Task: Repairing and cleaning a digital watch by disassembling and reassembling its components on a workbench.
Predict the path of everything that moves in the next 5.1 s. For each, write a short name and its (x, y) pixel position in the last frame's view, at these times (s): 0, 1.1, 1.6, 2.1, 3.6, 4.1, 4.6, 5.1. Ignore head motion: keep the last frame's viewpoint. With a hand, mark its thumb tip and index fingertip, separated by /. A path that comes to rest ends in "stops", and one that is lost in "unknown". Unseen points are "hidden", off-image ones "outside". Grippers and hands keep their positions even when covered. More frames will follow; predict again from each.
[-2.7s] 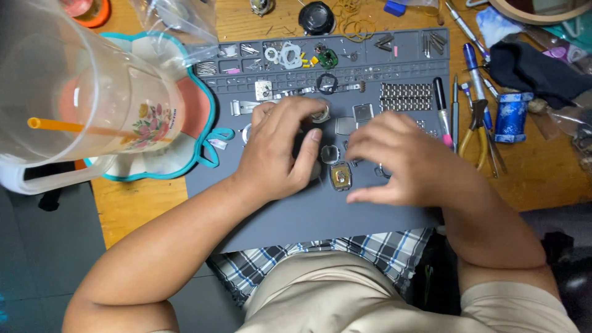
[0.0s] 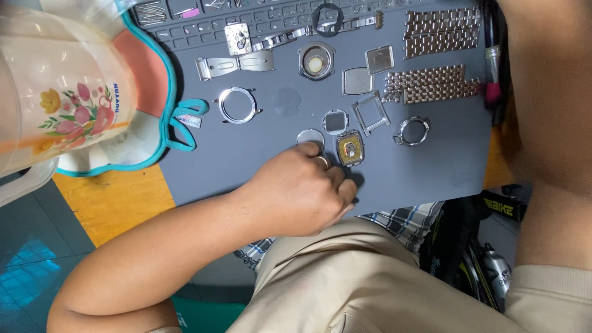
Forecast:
rectangular watch case with gold interior: (350, 148) (350, 148) (350, 148) (350, 148) (350, 148) (339, 161) (346, 177) (343, 172)
steel watch case back: (357, 80) (357, 80) (357, 80) (357, 80) (357, 80) (357, 80) (357, 80) (346, 95)
left hand: (355, 199)/(332, 192) (360, 234)/(341, 204) (359, 231)/(337, 202) (359, 227)/(338, 205) (347, 183)/(328, 138) (340, 185)/(323, 146) (349, 194)/(328, 172) (347, 188)/(323, 163)

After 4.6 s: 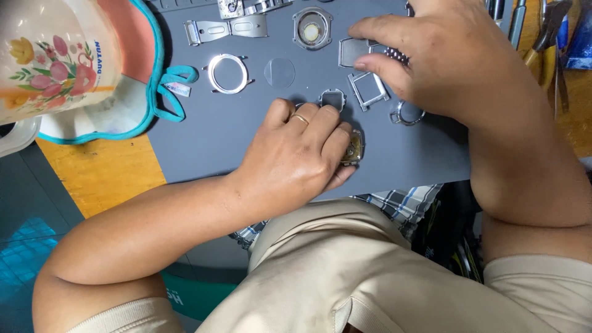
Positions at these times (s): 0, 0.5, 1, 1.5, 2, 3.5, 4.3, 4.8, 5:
rectangular watch case with gold interior: (352, 148) (350, 142) (351, 141) (365, 117) (338, 77) (344, 101) (352, 102) (338, 94) (345, 83)
steel watch case back: (352, 53) (355, 56) (352, 64) (407, 25) (365, 72) (355, 92) (364, 95) (347, 97) (351, 87)
left hand: (355, 163)/(333, 138) (352, 157)/(328, 129) (351, 156)/(332, 125) (361, 138)/(357, 92) (328, 101)/(342, 44) (331, 112)/(350, 75) (337, 112)/(351, 75) (335, 111)/(342, 74) (329, 110)/(340, 53)
right hand: (355, 61)/(358, 30) (358, 69)/(363, 36) (357, 63)/(369, 53) (396, 33)/outside (377, 82)/(374, 79) (357, 109)/(371, 71) (358, 101)/(367, 86) (356, 101)/(375, 78) (357, 94)/(380, 72)

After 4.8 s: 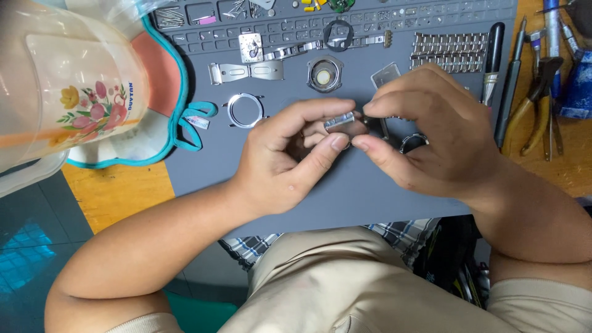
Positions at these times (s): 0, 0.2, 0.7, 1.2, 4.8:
steel watch case back: (352, 128) (354, 119) (355, 126) (375, 131) (387, 148)
left hand: (341, 139)/(348, 108) (335, 137)/(346, 89) (343, 144)/(355, 90) (343, 138)/(355, 94) (363, 199)/(359, 186)
right hand: (358, 130)/(376, 113) (360, 125)/(380, 108) (356, 132)/(370, 111) (378, 130)/(387, 107) unknown

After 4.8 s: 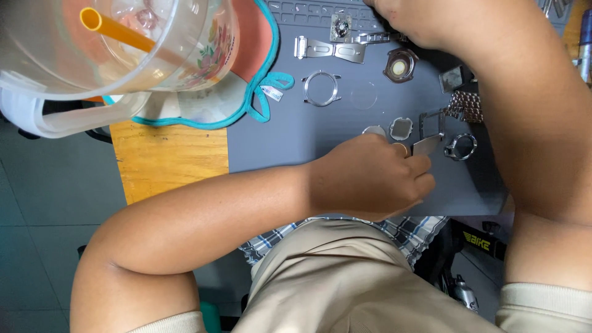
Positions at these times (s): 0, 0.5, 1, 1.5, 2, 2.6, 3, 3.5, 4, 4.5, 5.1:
white plastic movement spacer: hidden hidden (480, 30) (474, 177) (469, 104) (492, 91) (493, 73) (487, 84) (493, 88) (492, 91) (499, 87)
pink-bristled brush with black handle: (523, 106) (523, 106) (523, 106) (523, 106) (523, 106) (581, 81) (558, 69) (510, 105) (511, 115) (524, 123) (520, 122)
left hand: (421, 191)/(415, 180) (427, 196)/(421, 184) (446, 118)/(448, 80) (444, 181)/(453, 158) (461, 120)/(483, 81) (477, 113)/(509, 61) (482, 102)/(507, 50) (480, 113)/(501, 64) (481, 114)/(503, 64) (479, 118)/(509, 70) (479, 121)/(504, 70)

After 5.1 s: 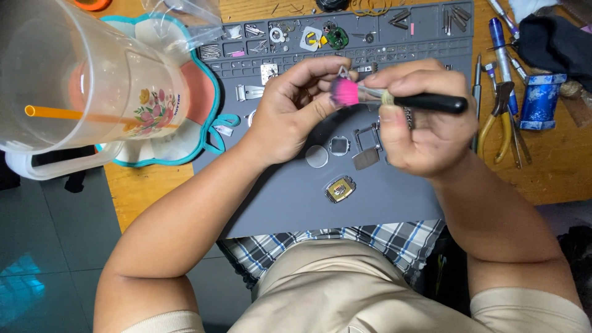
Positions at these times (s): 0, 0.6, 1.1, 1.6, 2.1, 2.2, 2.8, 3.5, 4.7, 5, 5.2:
white plastic movement spacer: (343, 74) (344, 84) (340, 81) (346, 80) (344, 86) (345, 83) (340, 88) (337, 72) (375, 108) (374, 115) (357, 120)
pink-bristled brush with black handle: (398, 98) (404, 81) (399, 93) (416, 87) (413, 89) (407, 103) (430, 89) (366, 118) (571, 97) stops
dark navy cleaning cloth: (557, 46) (557, 46) (557, 46) (557, 46) (557, 46) (557, 46) (557, 46) (557, 46) (476, 81) (450, 92) (378, 156)
left hand: (341, 100)/(343, 63) (343, 103)/(348, 69) (338, 97)/(344, 64) (340, 102)/(350, 65) (342, 102)/(349, 66) (343, 104)/(351, 66) (336, 102)/(341, 62) (322, 83)/(325, 75) (373, 121)/(367, 80) (373, 129)/(356, 97) (358, 134)/(343, 107)
right hand: (389, 96)/(402, 82) (396, 87)/(408, 71) (387, 98)/(397, 83) (404, 92)/(414, 75) (398, 96)/(409, 77) (397, 106)/(407, 86) (416, 90)/(424, 77) (366, 120)/(377, 106) unknown

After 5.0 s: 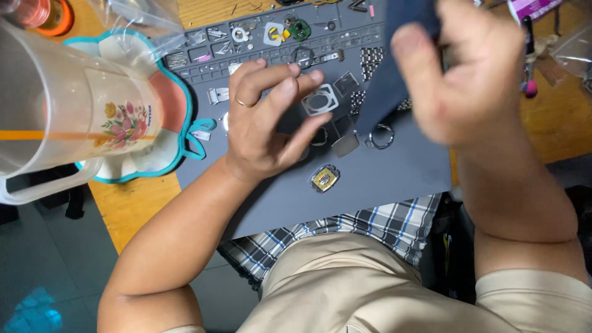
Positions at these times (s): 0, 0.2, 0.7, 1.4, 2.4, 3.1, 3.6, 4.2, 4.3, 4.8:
white plastic movement spacer: (319, 100) (299, 107) (340, 111) (323, 99) (312, 116) (314, 109) (316, 106) (318, 102) stops
dark navy cleaning cloth: (396, 65) (314, 133) (346, 113) (341, 101) (326, 112) (328, 107) (327, 110) (324, 116) (329, 101) (327, 98)
left hand: (326, 114)/(291, 84) (309, 121)/(276, 97) (314, 135)/(283, 70) (312, 116)/(312, 108) (310, 125)/(308, 119) (309, 115)/(311, 110) (311, 114)/(312, 106) (303, 99)/(307, 92) (309, 102)/(312, 94) (311, 102)/(309, 94)
right hand: (383, 52)/(402, 80) (371, 122)/(327, 100) (350, 111)/(345, 88) (346, 102)/(343, 73) (334, 99)/(331, 108) (339, 83)/(337, 103) (335, 83)/(332, 102) (343, 91)/(340, 106) (348, 81)/(342, 101) (337, 82)/(339, 95)

